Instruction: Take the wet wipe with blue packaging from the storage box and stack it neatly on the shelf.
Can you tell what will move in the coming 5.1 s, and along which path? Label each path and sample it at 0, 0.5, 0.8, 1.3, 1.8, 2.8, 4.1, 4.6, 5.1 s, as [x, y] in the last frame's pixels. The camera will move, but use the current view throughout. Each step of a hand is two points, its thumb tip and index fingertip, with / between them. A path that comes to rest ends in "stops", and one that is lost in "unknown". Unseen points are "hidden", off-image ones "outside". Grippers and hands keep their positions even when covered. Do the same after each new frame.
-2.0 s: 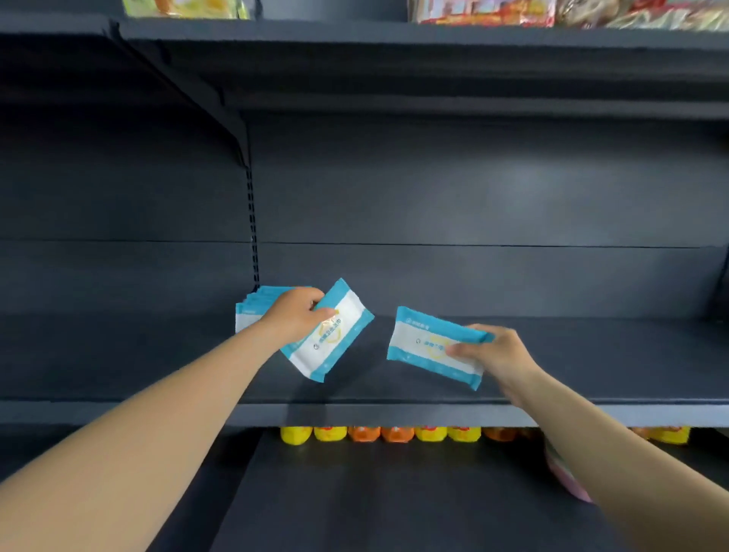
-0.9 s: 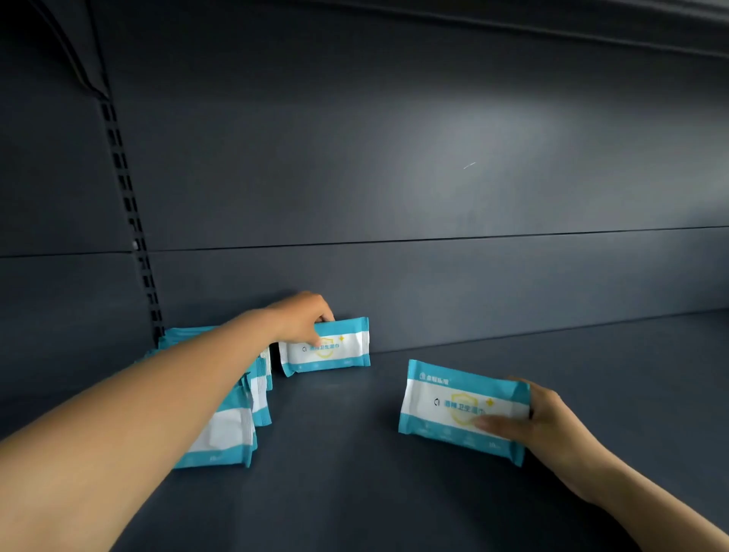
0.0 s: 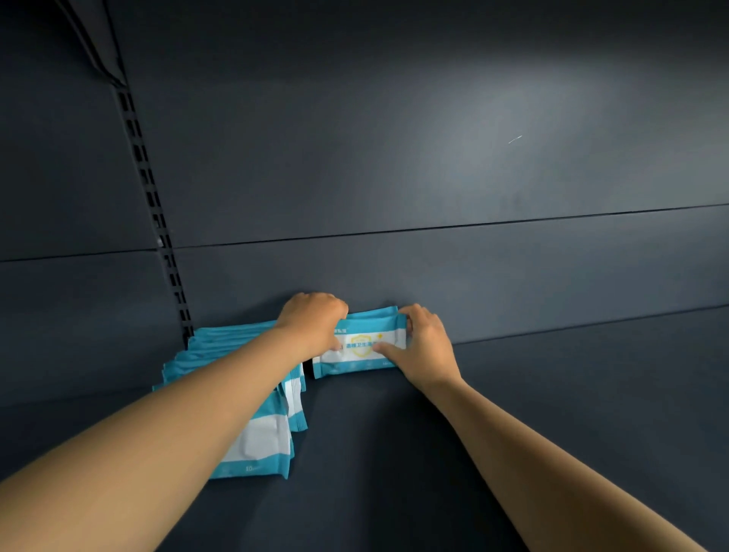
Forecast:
blue wet wipe pack: hidden hidden hidden hidden hidden outside hidden [427, 386] [382, 349]
blue wet wipe pack: hidden hidden hidden hidden hidden outside hidden [590, 421] [529, 399]
left hand: [344, 340]/[339, 313] [346, 341]/[335, 307] [408, 413]/[376, 342] outside unknown
right hand: [375, 341]/[396, 312] [402, 345]/[426, 311] [500, 425]/[501, 351] outside outside outside outside [586, 417]/[593, 390] [535, 395]/[550, 377]

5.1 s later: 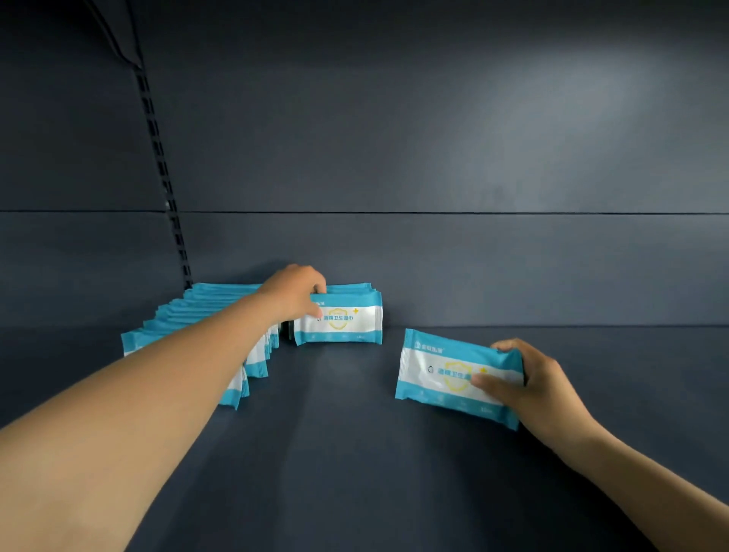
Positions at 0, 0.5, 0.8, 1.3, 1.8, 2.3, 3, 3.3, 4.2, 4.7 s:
blue wet wipe pack: [459, 378] [333, 326] stops
left hand: [322, 317]/[321, 302] [320, 328]/[328, 294] [327, 318]/[321, 292] [329, 322]/[317, 286] [352, 405]/[334, 348] outside outside outside outside outside
right hand: [471, 377]/[486, 362] [345, 325]/[356, 305] [346, 322]/[370, 291] [361, 324]/[384, 286] [434, 415]/[450, 352] outside outside outside outside unknown

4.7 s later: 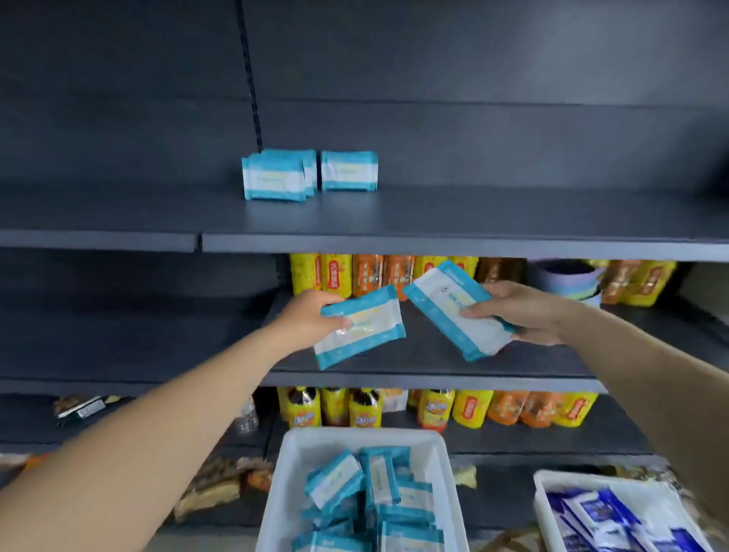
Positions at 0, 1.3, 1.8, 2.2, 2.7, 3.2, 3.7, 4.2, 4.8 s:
blue wet wipe pack: [360, 326] [346, 177] hidden hidden hidden hidden hidden hidden hidden
blue wet wipe pack: [458, 310] [394, 187] [344, 179] [346, 180] [347, 174] stops
blue wet wipe pack: [410, 539] [410, 539] [410, 539] [410, 539] [410, 539] [410, 539] [410, 539] [410, 539] outside
left hand: [351, 322]/[351, 320] [342, 167]/[343, 162] [344, 178]/[347, 157] [346, 178]/[344, 155] [349, 170]/[340, 153] [330, 266]/[318, 254] [325, 530]/[317, 509] outside/[339, 531] [334, 551]/[330, 535]
right hand: [459, 313]/[450, 309] [401, 185]/[404, 182] [350, 179]/[364, 160] [352, 178]/[365, 156] [373, 190]/[382, 162] [405, 298]/[417, 265] [408, 519]/[417, 475] outside/[411, 520] outside/[415, 537]

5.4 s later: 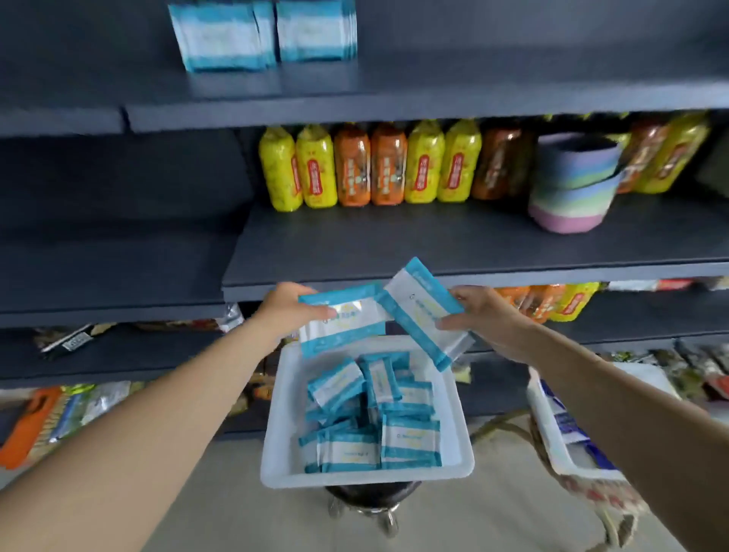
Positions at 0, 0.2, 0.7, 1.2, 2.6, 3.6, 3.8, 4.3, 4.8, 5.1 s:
blue wet wipe pack: [342, 319] [330, 226] [352, 0] [330, 23] hidden hidden hidden hidden hidden hidden
blue wet wipe pack: [425, 312] [457, 227] outside [421, 33] [311, 38] stops
blue wet wipe pack: [350, 452] [350, 452] [350, 452] [350, 452] [350, 452] [350, 452] [350, 452] [350, 452] [353, 455] [346, 433]
left hand: [340, 314]/[327, 306] [335, 223]/[327, 209] [347, 2]/outside [323, 29]/[319, 16] [309, 38]/[307, 0] [338, 314]/[327, 289] [346, 410]/[334, 386] [349, 442]/[338, 427] [353, 442]/[345, 430] [329, 431]/[329, 427]
right hand: [435, 331]/[435, 315] [464, 230]/[474, 203] outside [436, 45]/[438, 30] [327, 34]/[335, 1] [401, 308]/[405, 282] [410, 388]/[411, 364] [417, 441]/[415, 417] [417, 447]/[417, 435] [419, 435]/[422, 423]

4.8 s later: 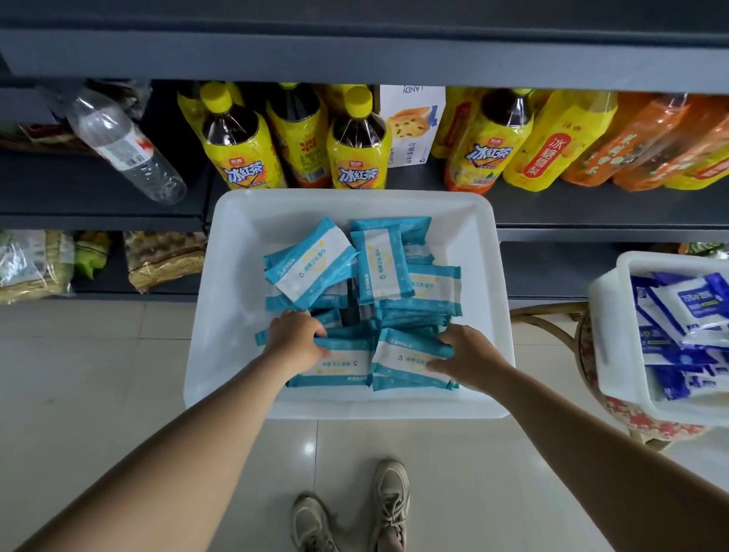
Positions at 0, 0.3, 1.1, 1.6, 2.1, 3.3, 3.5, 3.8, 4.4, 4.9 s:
blue wet wipe pack: [333, 362] [320, 342] hidden hidden hidden hidden hidden hidden hidden hidden
left hand: [333, 344]/[324, 324] [294, 335]/[294, 330] unknown
right hand: [427, 361]/[427, 340] [436, 352]/[440, 331] unknown

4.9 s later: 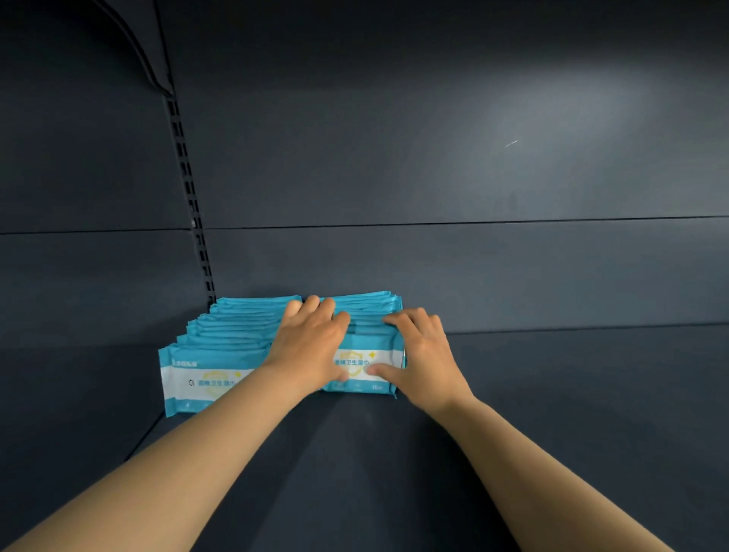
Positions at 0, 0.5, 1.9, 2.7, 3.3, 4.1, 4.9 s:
blue wet wipe pack: outside outside outside outside hidden hidden [589, 395]
left hand: [358, 367]/[343, 326] [349, 426]/[330, 359] outside outside outside unknown
right hand: [366, 365]/[381, 314] [404, 407]/[418, 337] outside outside outside unknown

